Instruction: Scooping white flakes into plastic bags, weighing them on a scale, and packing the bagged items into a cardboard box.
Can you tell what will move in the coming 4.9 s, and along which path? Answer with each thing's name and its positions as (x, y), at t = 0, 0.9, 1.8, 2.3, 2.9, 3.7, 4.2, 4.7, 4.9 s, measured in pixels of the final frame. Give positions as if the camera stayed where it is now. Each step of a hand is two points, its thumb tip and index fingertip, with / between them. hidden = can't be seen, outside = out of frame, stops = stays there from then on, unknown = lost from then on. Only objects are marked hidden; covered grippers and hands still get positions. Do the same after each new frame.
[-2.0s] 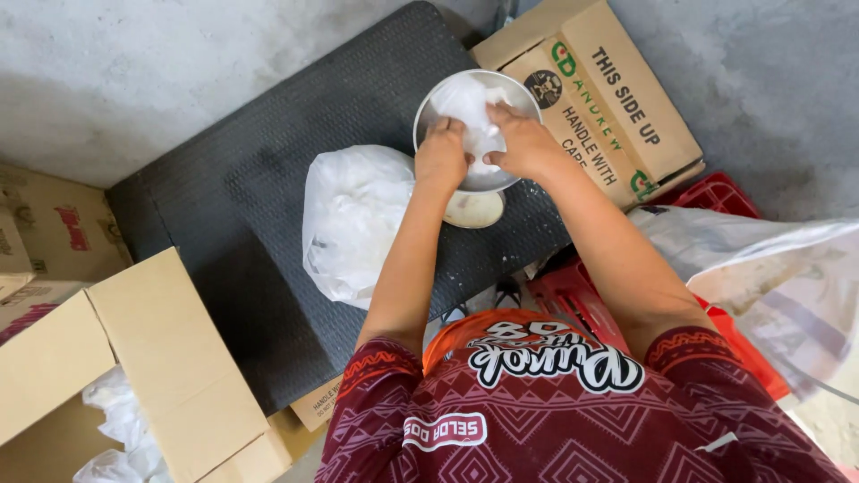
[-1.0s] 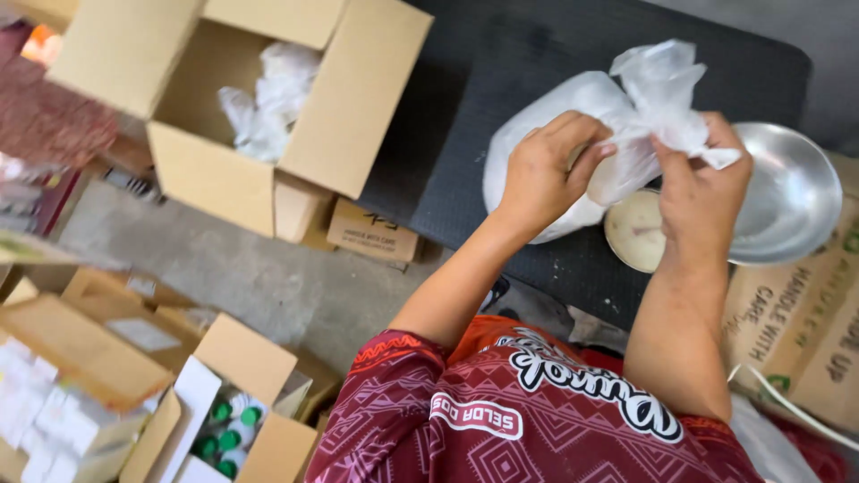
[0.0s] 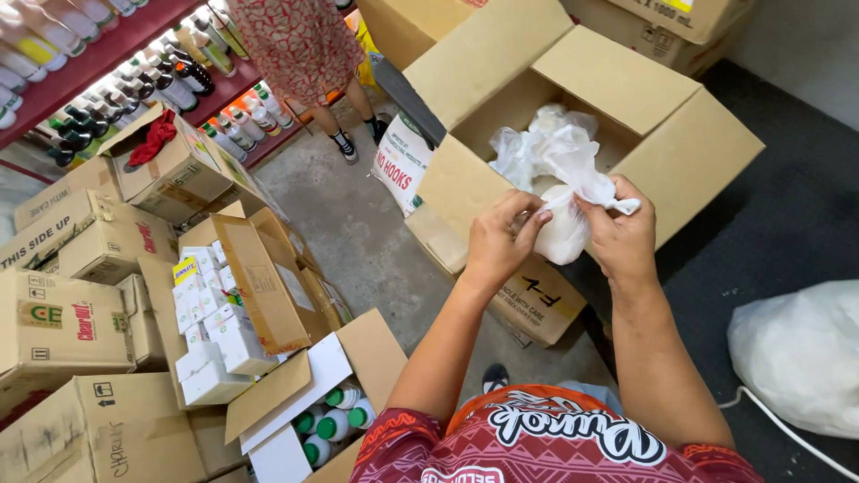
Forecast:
small filled white plastic bag: (569, 201) (483, 90) (468, 108) (474, 82) (463, 121) (453, 126) (453, 126) hidden hidden
left hand: (549, 213)/(541, 207) (474, 97)/(468, 92) (458, 107)/(472, 59) (455, 82)/(476, 28) (464, 97)/(461, 96) (443, 142)/(445, 92) (548, 200)/(582, 144) (719, 352)/(797, 321) (802, 417)/outside
right hand: (577, 193)/(581, 191) (488, 84)/(493, 83) (476, 106)/(479, 98) (487, 75)/(489, 62) (481, 80)/(485, 75) (469, 120)/(479, 111) (569, 180)/(580, 166) (775, 384)/(798, 376) outside

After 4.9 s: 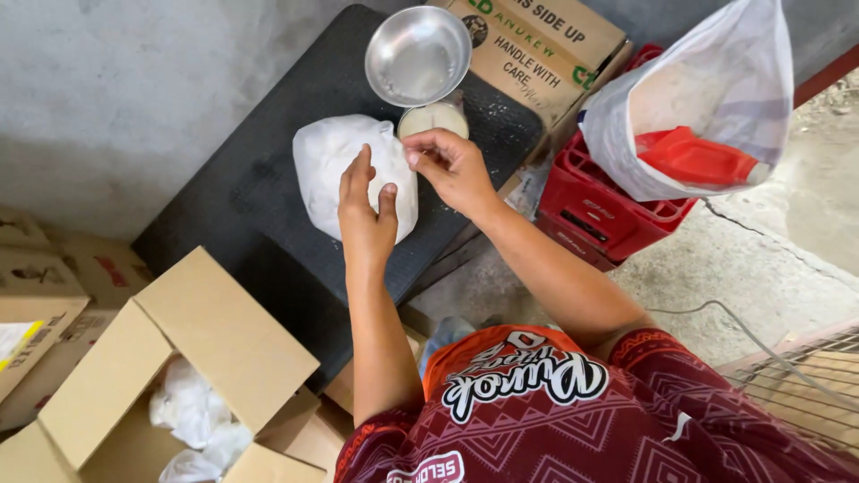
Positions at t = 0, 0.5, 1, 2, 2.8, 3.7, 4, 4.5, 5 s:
thin translucent plastic bag: hidden hidden hidden (378, 49) (305, 83) (474, 108) (521, 82) (523, 101) (514, 107)
left hand: (388, 186)/(363, 144) (341, 110)/(331, 80) (377, 142)/(368, 126) (361, 95)/(346, 75) (267, 149)/(271, 151) (432, 102)/(437, 94) (495, 135)/(488, 112) (476, 125)/(475, 109) (473, 89)/(477, 82)
right hand: (411, 155)/(407, 142) (382, 102)/(376, 86) (370, 106)/(360, 90) (408, 39)/(404, 44) (333, 81)/(357, 27) (514, 102)/(508, 92) (541, 45)/(539, 34) (557, 64)/(549, 58) (552, 132)/(539, 122)

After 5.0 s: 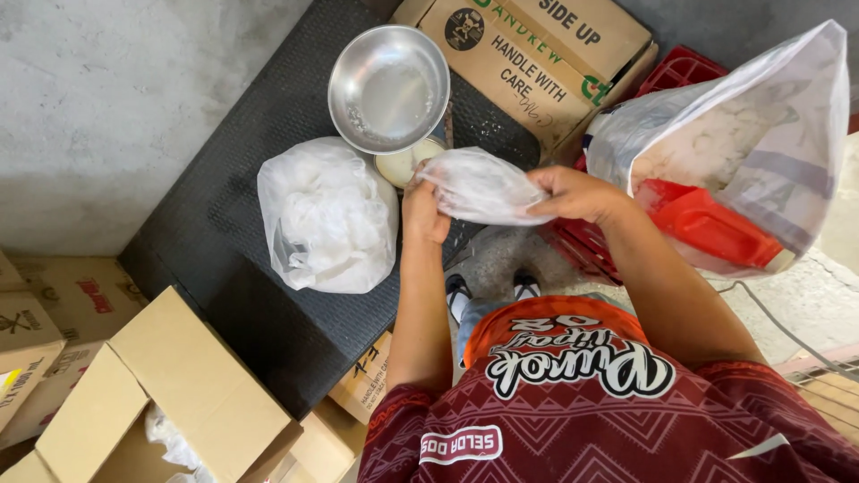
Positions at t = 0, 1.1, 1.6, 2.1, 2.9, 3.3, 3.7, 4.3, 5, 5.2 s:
thin translucent plastic bag: (483, 186) (404, 120) (392, 113) (394, 98) (385, 98) (400, 96) (397, 91) (417, 80) stops
left hand: (438, 167)/(443, 159) (368, 116)/(356, 100) (349, 153)/(369, 118) (355, 132)/(350, 100) (370, 136)/(355, 101) (368, 132)/(350, 100) (379, 139)/(359, 105) (394, 138)/(370, 93) (655, 191)/(665, 147) (661, 207)/(680, 167)
right hand: (525, 215)/(512, 200) (417, 102)/(411, 56) (446, 100)/(410, 72) (438, 115)/(424, 51) (409, 102)/(393, 79) (400, 146)/(398, 143) (414, 138)/(391, 132) (430, 149)/(405, 129) (754, 209)/(757, 192) (730, 233)/(740, 209)

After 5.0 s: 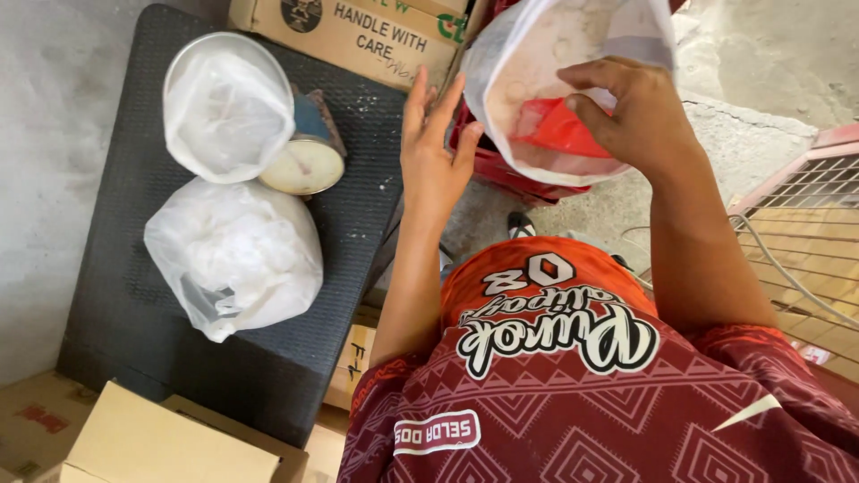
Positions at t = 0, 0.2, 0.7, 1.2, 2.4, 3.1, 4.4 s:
red plastic scoop: (564, 129) (567, 121) (569, 97) (549, 97) (549, 76) (528, 86) (523, 107)
left hand: (478, 124)/(460, 78) (503, 130)/(496, 86) (488, 130)/(485, 90) (487, 134)/(483, 94) (483, 141)/(477, 101) (483, 145)/(478, 106) (480, 147)/(477, 109)
right hand: (571, 103)/(566, 84) (586, 123)/(585, 96) (588, 113)/(600, 94) (566, 110)/(576, 92) (563, 88)/(575, 66) (547, 107)/(552, 88) (548, 126)/(558, 111)

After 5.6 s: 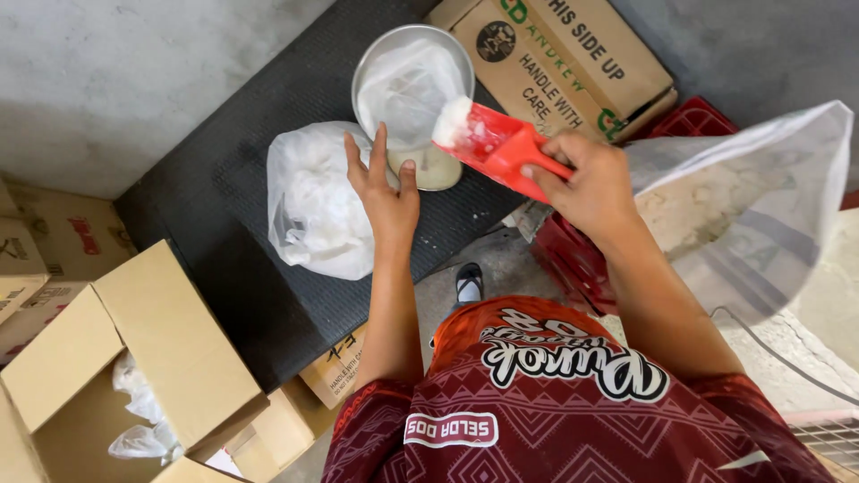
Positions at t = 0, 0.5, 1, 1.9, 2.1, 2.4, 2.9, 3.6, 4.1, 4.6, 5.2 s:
red plastic scoop: (499, 148) (406, 95) (405, 85) (638, 129) (739, 165) (806, 222) (701, 213) (738, 173) (725, 158) (717, 216) (673, 198)
left hand: (407, 162)/(381, 127) (385, 128)/(362, 94) (379, 120)/(361, 86) (539, 143)/(540, 112) (607, 167)/(614, 136) (656, 207)/(671, 179) (624, 247)/(645, 227) (623, 252)/(636, 243) (618, 254)/(632, 246) stops
right hand: (529, 168)/(548, 156) (424, 88)/(423, 81) (421, 75)/(425, 78) (671, 167)/(694, 163) (771, 204)/(799, 207) (831, 249)/outside (727, 233)/(726, 228) (751, 196)/(747, 196) (733, 175)/(738, 176) (730, 226)/(743, 223) (680, 219)/(697, 209)

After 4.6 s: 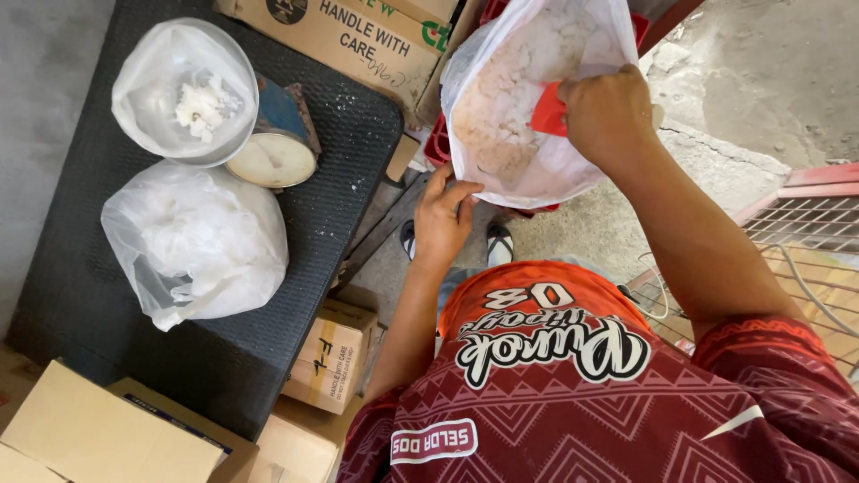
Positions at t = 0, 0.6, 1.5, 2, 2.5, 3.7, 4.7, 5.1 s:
red plastic scoop: (550, 110) (500, 116) (504, 134) (481, 142) (249, 148) (134, 100) (523, 60) (539, 93)
left hand: (471, 200)/(476, 187) (471, 199)/(478, 188) (465, 201)/(466, 185) (390, 177)/(387, 164) (186, 220)/(163, 209) (157, 180)/(94, 163) (414, 150)/(380, 109) (498, 159)/(445, 132)
right hand: (565, 114)/(574, 105) (517, 132)/(525, 116) (531, 152)/(545, 142) (523, 164)/(539, 164) (288, 152)/(302, 141) (170, 105)/(168, 90) (566, 87)/(583, 90) (564, 111)/(580, 92)

